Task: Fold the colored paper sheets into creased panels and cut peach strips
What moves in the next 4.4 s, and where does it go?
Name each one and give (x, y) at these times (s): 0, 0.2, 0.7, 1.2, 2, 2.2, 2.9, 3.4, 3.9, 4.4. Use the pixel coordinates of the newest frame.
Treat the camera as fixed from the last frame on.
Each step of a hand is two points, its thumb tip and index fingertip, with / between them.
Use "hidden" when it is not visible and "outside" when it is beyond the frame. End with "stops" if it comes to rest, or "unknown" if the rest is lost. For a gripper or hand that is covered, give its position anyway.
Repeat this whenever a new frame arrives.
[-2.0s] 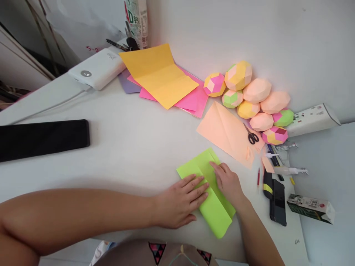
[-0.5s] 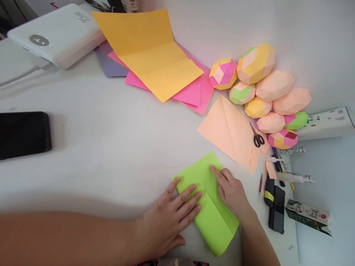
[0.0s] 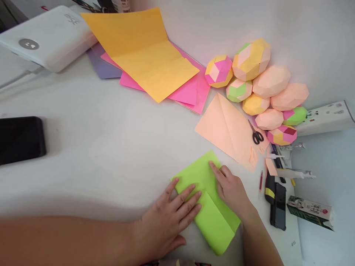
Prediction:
left hand: (192, 243)/(202, 207) (191, 242)/(202, 207) (190, 241)/(201, 206) (188, 238)/(193, 194) (187, 226)/(188, 185) (187, 225)/(188, 185) (187, 217)/(187, 187) (188, 214)/(188, 187) (182, 213)/(175, 185) (167, 245)/(177, 190)
right hand: (220, 178)/(210, 162) (220, 179)/(210, 161) (220, 178)/(210, 161) (221, 178)/(210, 161) (217, 176)/(207, 155) stops

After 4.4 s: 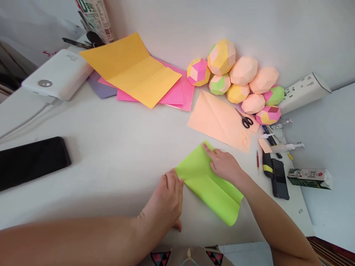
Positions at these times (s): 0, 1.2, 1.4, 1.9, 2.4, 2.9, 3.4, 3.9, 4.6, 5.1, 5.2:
lime green paper sheet: (209, 182) (213, 182) (215, 185) (217, 190) (203, 196) (204, 196) (204, 194) (203, 195) (201, 195) (204, 197) (203, 199)
left hand: (182, 224)/(182, 179) (183, 183)/(184, 185) (188, 192)/(184, 199) (192, 199)/(193, 190) (197, 220)/(192, 202) (197, 221)/(206, 199) (195, 226)/(211, 192) (195, 227)/(210, 192) (203, 214)/(204, 192) (204, 216)/(212, 189) (205, 217)/(213, 190)
right hand: (213, 160)/(203, 145) (212, 161)/(201, 146) (211, 166)/(196, 155) (253, 188)/(259, 174) (240, 205)/(235, 189) (232, 206)/(229, 184) (234, 205)/(229, 182) (235, 207)/(228, 181) (235, 202)/(229, 179) (236, 198)/(231, 179) (236, 199)/(231, 179)

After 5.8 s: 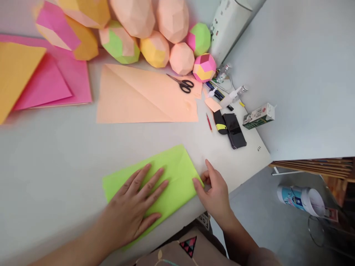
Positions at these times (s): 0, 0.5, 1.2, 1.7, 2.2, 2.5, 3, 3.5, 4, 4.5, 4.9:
lime green paper sheet: (154, 190) (157, 190) (156, 190) (155, 190) (154, 190) (153, 190) (153, 191) (152, 193) (150, 185) (152, 185) (152, 179)
right hand: (196, 178)/(204, 158) (194, 185)/(214, 166) (192, 186)/(207, 167) (193, 186)/(206, 168) (192, 185)/(208, 167) (195, 182)/(208, 166) (196, 186)/(205, 168) (199, 185)/(214, 167) (175, 190)/(185, 168) (159, 206)/(167, 181) (183, 185)/(191, 166)

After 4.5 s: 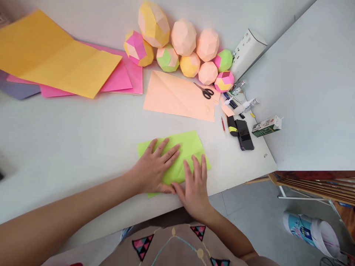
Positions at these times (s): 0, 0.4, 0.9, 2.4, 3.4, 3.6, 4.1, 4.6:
lime green paper sheet: (174, 161) (175, 157) (176, 151) (177, 142) (175, 142) (176, 141) (177, 139) (179, 142)
left hand: (177, 193)/(180, 154) (178, 189)/(181, 150) (161, 180)/(171, 160) (144, 170)/(145, 172) (137, 159)/(144, 169) (129, 157)/(148, 164) (145, 170)/(147, 169) (143, 169)/(146, 172)
right hand: (178, 178)/(187, 160) (198, 167)/(207, 152) (174, 170)/(184, 152) (168, 164)/(156, 162) (214, 164)/(204, 163) (171, 167)/(160, 164) (178, 162)/(164, 161) (222, 165)/(211, 161)

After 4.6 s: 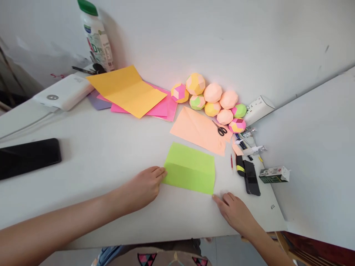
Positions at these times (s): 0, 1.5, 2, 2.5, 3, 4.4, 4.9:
lime green paper sheet: (190, 168) (192, 162) (192, 179) (178, 144) (196, 163) (185, 158) (186, 157)
left hand: (154, 186)/(155, 190) (167, 161)/(164, 144) (159, 191)/(172, 192) (157, 154)/(164, 154) (161, 152)/(172, 149) (166, 161)/(169, 159) (166, 162)/(166, 152)
right hand: (225, 204)/(214, 197) (221, 163)/(220, 154) (229, 215)/(218, 204) (233, 191)/(219, 163) unknown

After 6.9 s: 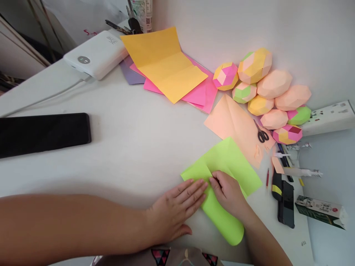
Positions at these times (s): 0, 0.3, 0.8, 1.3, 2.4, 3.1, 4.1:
lime green paper sheet: (223, 185) (225, 187) (224, 185) (224, 186) (222, 191) (222, 200) (228, 197)
left hand: (195, 232)/(206, 196) (194, 238)/(207, 197) (188, 248)/(199, 194) (184, 252)/(197, 194) (186, 213)/(199, 206) (195, 206)/(197, 206) (197, 200)/(213, 186)
right hand: (210, 178)/(211, 183) (208, 179)/(216, 193) (209, 190)/(222, 198) (208, 196)/(225, 201) (217, 238)/(214, 224) (223, 262)/(221, 260) (211, 193)/(204, 177)

